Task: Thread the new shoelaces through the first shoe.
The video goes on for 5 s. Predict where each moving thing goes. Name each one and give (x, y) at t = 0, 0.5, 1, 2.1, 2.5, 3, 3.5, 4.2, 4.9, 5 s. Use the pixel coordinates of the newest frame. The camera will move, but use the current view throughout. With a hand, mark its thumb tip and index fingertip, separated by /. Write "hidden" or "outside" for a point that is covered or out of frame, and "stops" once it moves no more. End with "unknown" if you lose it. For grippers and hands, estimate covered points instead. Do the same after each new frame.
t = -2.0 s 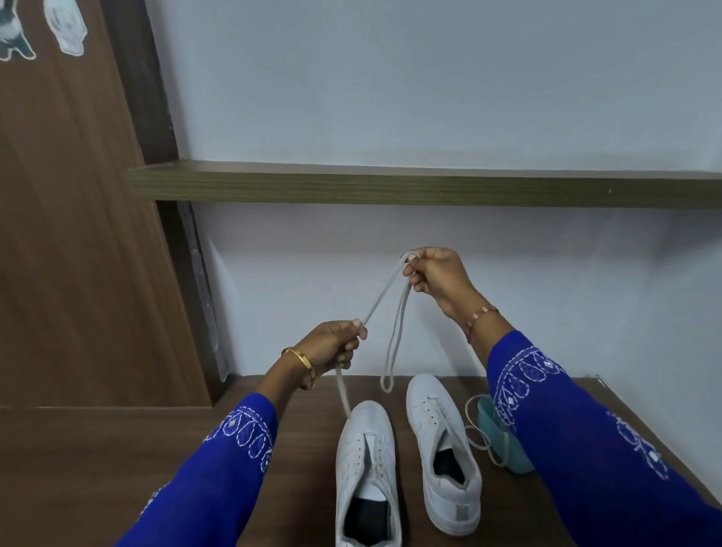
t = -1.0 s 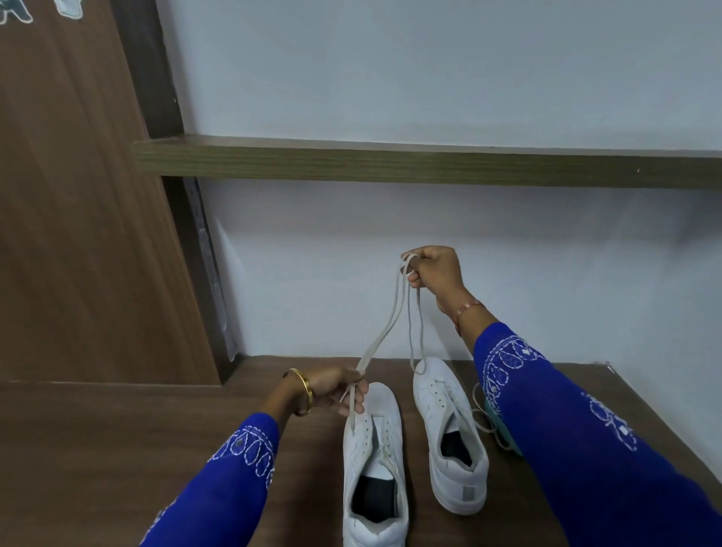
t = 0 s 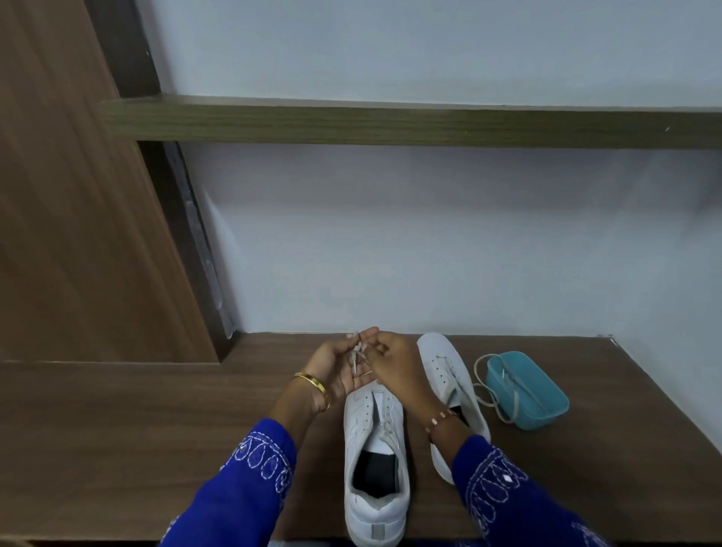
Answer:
white shoelace: (358, 355) (360, 354) (367, 345) (368, 357) (356, 363) (354, 377) stops
white sneaker: (376, 453) (376, 453) (376, 453) (376, 453) (376, 453) (386, 488) (392, 501) (389, 498) (390, 492) (392, 492)
left hand: (361, 340)/(381, 334) (360, 344)/(376, 342) (354, 328)/(365, 336) (354, 348)/(361, 350) (345, 404)/(352, 400) (371, 434)/(363, 437) (373, 434)/(377, 429) (385, 436)/(382, 435) (382, 433)/(386, 428) (380, 429)/(381, 425)
right hand: (368, 347)/(358, 351) (370, 357)/(367, 361) (393, 357)/(403, 362) (397, 332)/(391, 343) (399, 396)/(411, 407) (396, 430)/(403, 449) (401, 420)/(408, 430) (402, 420)/(405, 426) (395, 423)/(411, 438) (394, 423)/(413, 441)

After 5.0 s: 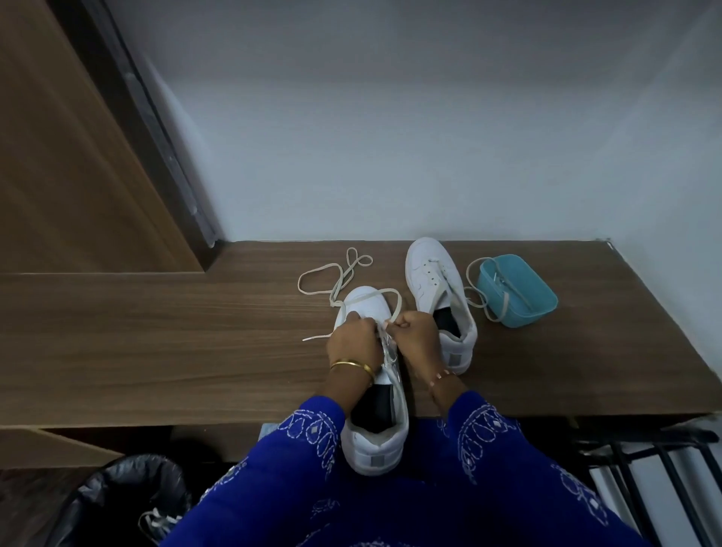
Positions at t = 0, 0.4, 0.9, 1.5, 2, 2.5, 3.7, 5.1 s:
white shoelace: (342, 282) (345, 282) (346, 275) (343, 277) (380, 294) (357, 288) (384, 285) (388, 336)
white sneaker: (378, 380) (374, 379) (370, 380) (370, 381) (379, 377) (380, 368) (375, 351) (369, 351)
left hand: (369, 328)/(370, 326) (366, 327)/(369, 328) (368, 298)/(366, 302) (360, 319)/(365, 324) (375, 340)/(369, 311) (370, 334)/(361, 308) (362, 324)/(355, 298) (335, 281)/(334, 284)
right hand: (383, 323)/(402, 338) (393, 331)/(397, 339) (387, 336)/(385, 341) (381, 317)/(384, 324) (428, 167)/(427, 170) (404, 346)/(416, 356) (428, 240)/(436, 258) (365, 305)/(364, 315)

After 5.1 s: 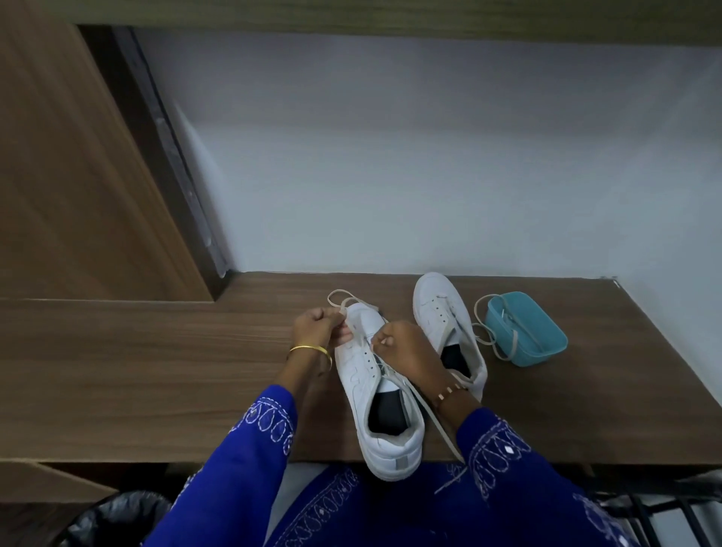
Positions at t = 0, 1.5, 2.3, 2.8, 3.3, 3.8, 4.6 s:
white shoelace: (397, 374) (395, 373) (390, 368) (395, 378) (394, 371) (393, 377) (381, 337)
left hand: (344, 317)/(344, 319) (354, 367)/(363, 353) (354, 368)/(359, 341) (354, 367)/(358, 359) (349, 366)/(351, 359) (349, 365)/(353, 367) (349, 367)/(354, 370)
right hand: (374, 341)/(373, 352) (390, 335)/(383, 337) (366, 326)/(361, 332) (351, 322)/(345, 320) (359, 332)/(355, 338) (366, 331)/(364, 338) (457, 243)/(461, 259)

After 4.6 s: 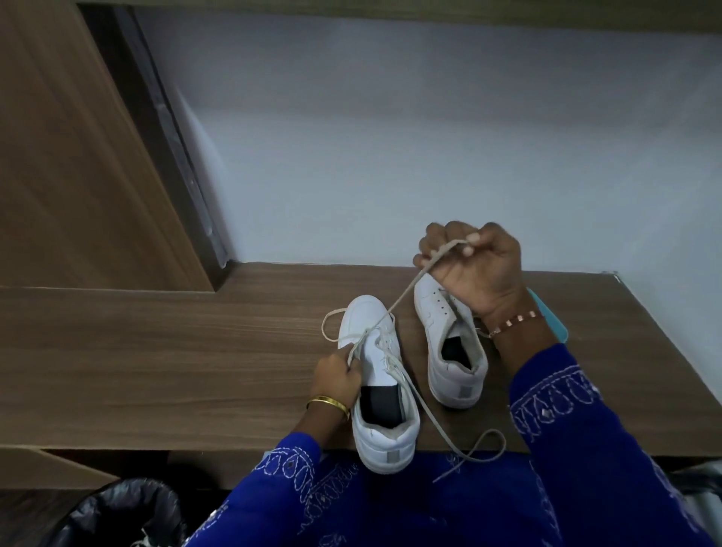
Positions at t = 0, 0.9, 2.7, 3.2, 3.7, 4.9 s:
white shoelace: (386, 327) (385, 359) (394, 366) (391, 363) (389, 360) (386, 362)
left hand: (351, 358)/(356, 361) (357, 360)/(363, 342) (332, 329)/(338, 335) unknown
right hand: (465, 233)/(468, 250) (380, 332)/(384, 339) (389, 324)/(390, 326) unknown

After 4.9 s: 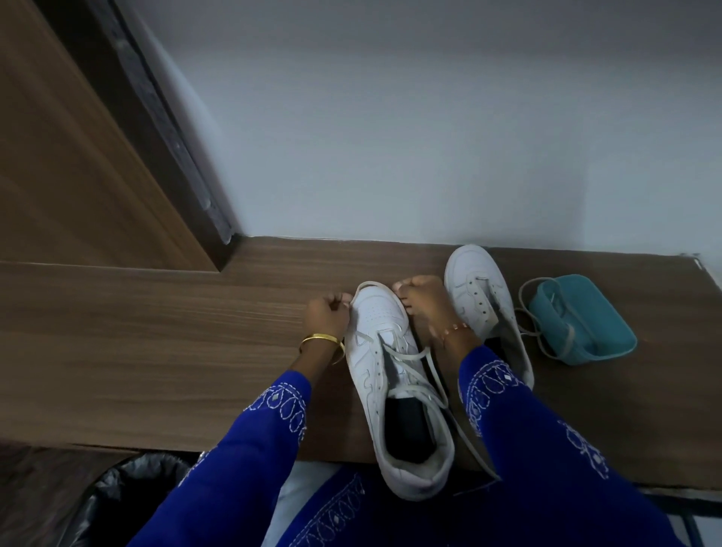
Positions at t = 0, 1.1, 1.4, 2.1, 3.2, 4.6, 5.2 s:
white shoelace: (408, 363) (437, 389) (420, 383) (418, 384) (329, 351) (389, 330) (393, 324)
white sneaker: (397, 387) (406, 393) (407, 396) (403, 393) (407, 398) (392, 388) (392, 387)
left hand: (342, 305)/(348, 298) (390, 350)/(404, 322) (386, 331)/(395, 350) (333, 329)/(340, 337) (386, 338)/(382, 345) (370, 321)/(372, 345) (356, 332)/(353, 336)
right hand: (397, 287)/(392, 290) (423, 297)/(423, 319) (391, 262)/(375, 287) (423, 352)/(420, 354) (424, 357)/(423, 369) (422, 360)/(422, 377) (424, 359)/(428, 374)

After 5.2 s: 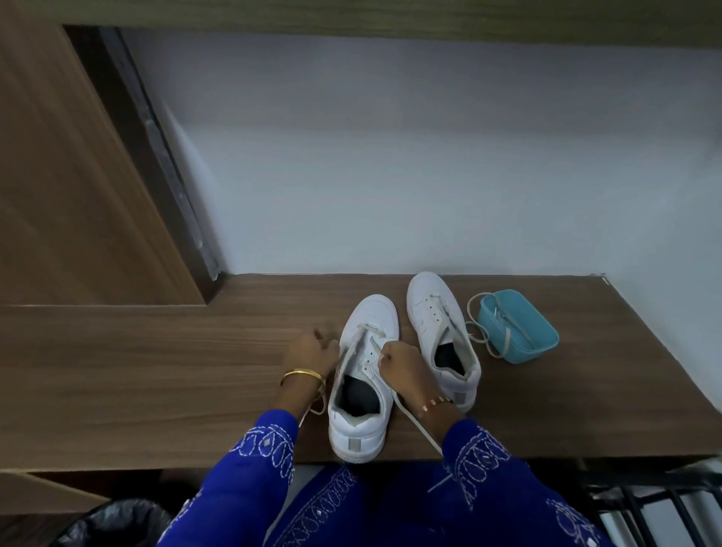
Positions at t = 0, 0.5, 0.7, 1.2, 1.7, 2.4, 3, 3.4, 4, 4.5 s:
white shoelace: (363, 333) (396, 354) (402, 320) (381, 345) (369, 347) (377, 325) (394, 298) (398, 302) (372, 338) (385, 341)
left hand: (332, 341)/(330, 346) (370, 344)/(360, 337) (370, 341)/(362, 343) (346, 342)/(345, 349) (339, 348)/(349, 362) (287, 252)/(302, 268) (391, 305)/(410, 317) (365, 317)/(361, 345) (362, 319)/(366, 341) (369, 331)/(364, 353)
right hand: (391, 359)/(394, 367) (389, 347)/(384, 352) (402, 311)/(401, 313) (386, 356)/(394, 371) (378, 373)/(376, 377) (411, 231)/(397, 242) (390, 231)/(371, 222) (440, 223)/(424, 211) (376, 337)/(375, 351) (384, 344)/(378, 339)

